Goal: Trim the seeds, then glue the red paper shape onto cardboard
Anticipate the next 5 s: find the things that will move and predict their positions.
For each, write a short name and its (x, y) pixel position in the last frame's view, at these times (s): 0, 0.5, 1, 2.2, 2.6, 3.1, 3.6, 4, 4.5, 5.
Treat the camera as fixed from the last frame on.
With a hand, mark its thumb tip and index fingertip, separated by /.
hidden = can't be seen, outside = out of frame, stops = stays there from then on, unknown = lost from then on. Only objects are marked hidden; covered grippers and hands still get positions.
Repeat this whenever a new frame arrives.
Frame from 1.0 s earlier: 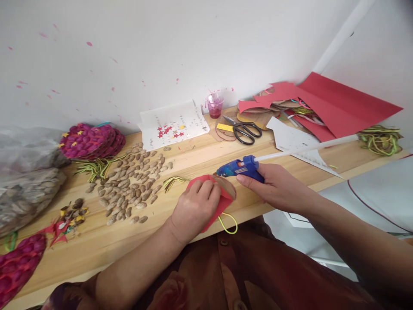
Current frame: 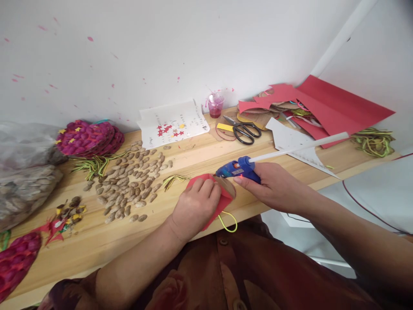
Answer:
blue hot glue gun: (241, 169) (247, 170) (256, 174) (268, 185) (269, 190) (267, 194) (270, 185) (250, 181) (288, 165) (279, 171)
left hand: (214, 192)/(214, 193) (214, 193)/(215, 189) (212, 192)/(215, 187) (212, 191)/(213, 193) (211, 191)/(213, 192) (211, 191)/(213, 192) (211, 191)/(213, 193) (213, 191)/(216, 191) (221, 203)/(223, 186) (228, 210)/(239, 192)
right hand: (237, 178)/(251, 186) (243, 178)/(258, 187) (251, 182)/(270, 192) (263, 195)/(287, 207) (265, 201)/(291, 213) (265, 207)/(287, 217) (264, 197)/(289, 209) (249, 192)/(266, 200) (279, 170)/(273, 186) (276, 171)/(267, 185)

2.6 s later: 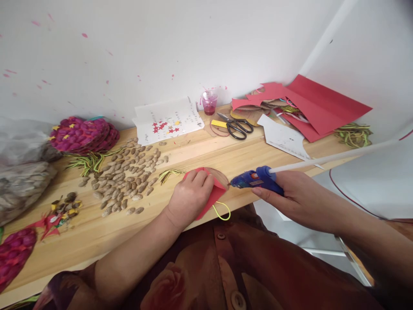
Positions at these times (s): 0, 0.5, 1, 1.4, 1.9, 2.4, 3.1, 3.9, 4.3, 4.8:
blue hot glue gun: (258, 178) (257, 182) (259, 174) (241, 171) (275, 155) (268, 161) (267, 158) (279, 157) (276, 156) (277, 163)
left hand: (206, 183)/(208, 184) (206, 183)/(207, 184) (206, 183)/(207, 185) (208, 183)/(210, 183) (215, 194)/(217, 178) (221, 201)/(232, 183) (224, 202)/(228, 179) (225, 207)/(230, 182) (229, 210)/(237, 186) (224, 195)/(219, 164)
right hand: (254, 188)/(277, 198) (254, 193)/(275, 201) (253, 185)/(276, 195) (240, 180)/(256, 188) (267, 159)/(262, 175) (265, 161)/(257, 174) (264, 158)/(256, 170) (271, 161)/(267, 164) (268, 162)/(264, 161) (267, 170)/(263, 166)

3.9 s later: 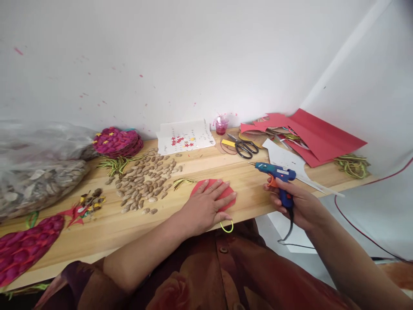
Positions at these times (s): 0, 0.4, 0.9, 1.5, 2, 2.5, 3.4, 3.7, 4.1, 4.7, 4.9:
blue hot glue gun: (279, 176) (277, 175) (277, 181) (273, 185) (285, 179) (299, 162) (301, 162) (297, 163) (295, 165) stops
left hand: (229, 218)/(235, 195) (233, 221)/(241, 200) (229, 205)/(226, 177) (221, 199)/(225, 198) (208, 194)/(211, 188) (199, 200)/(201, 194) (204, 205)/(204, 201) stops
right hand: (272, 179)/(269, 181) (270, 180)/(266, 178) (269, 187)/(265, 183) (268, 190)/(263, 189) (278, 184)/(277, 186) (291, 171)/(298, 169) (300, 166)/(297, 163) (298, 168)/(299, 168) unknown

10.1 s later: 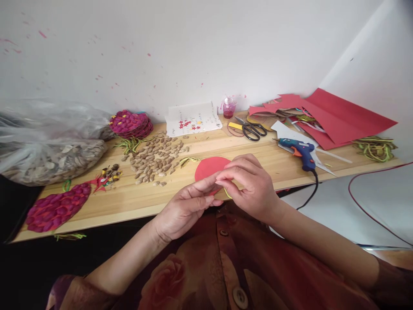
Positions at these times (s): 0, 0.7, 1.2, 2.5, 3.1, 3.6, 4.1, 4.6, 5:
red paper and cardboard shape with yellow loop: (214, 173) (214, 173) (214, 173) (214, 173) (221, 178) (200, 142) (210, 135) (215, 139) (199, 138)
left hand: (215, 201)/(221, 175) (219, 206)/(231, 179) (221, 208)/(230, 179) (193, 172)/(196, 172) (217, 201)/(218, 171) (187, 153)/(188, 146) (194, 132)/(195, 137) (199, 136)/(201, 132) (196, 135)/(197, 133)
right hand: (224, 178)/(221, 182) (232, 180)/(230, 186) (231, 183)/(228, 183) (273, 201)/(282, 206) (240, 190)/(242, 191) (258, 164)/(254, 178) (254, 168)/(252, 165) (221, 140)/(225, 146) (207, 138)/(210, 146)

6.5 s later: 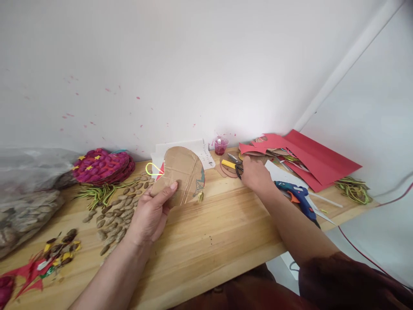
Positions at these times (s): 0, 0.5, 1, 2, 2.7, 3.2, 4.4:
black scissors: (239, 165) (222, 182) (215, 189) (223, 188) (218, 195) (212, 195) (213, 196)
left hand: (177, 184)/(174, 176) (173, 183)/(169, 174) (175, 184)/(171, 174) (176, 184)/(179, 176) (170, 181)/(183, 176) (169, 182)/(178, 175) (172, 183)/(176, 175)
right hand: (247, 173)/(245, 165) (214, 184)/(219, 192) (209, 193)/(203, 193) (199, 198)/(207, 194) (198, 206)/(196, 200) (200, 205)/(209, 206) (202, 201)/(214, 208)

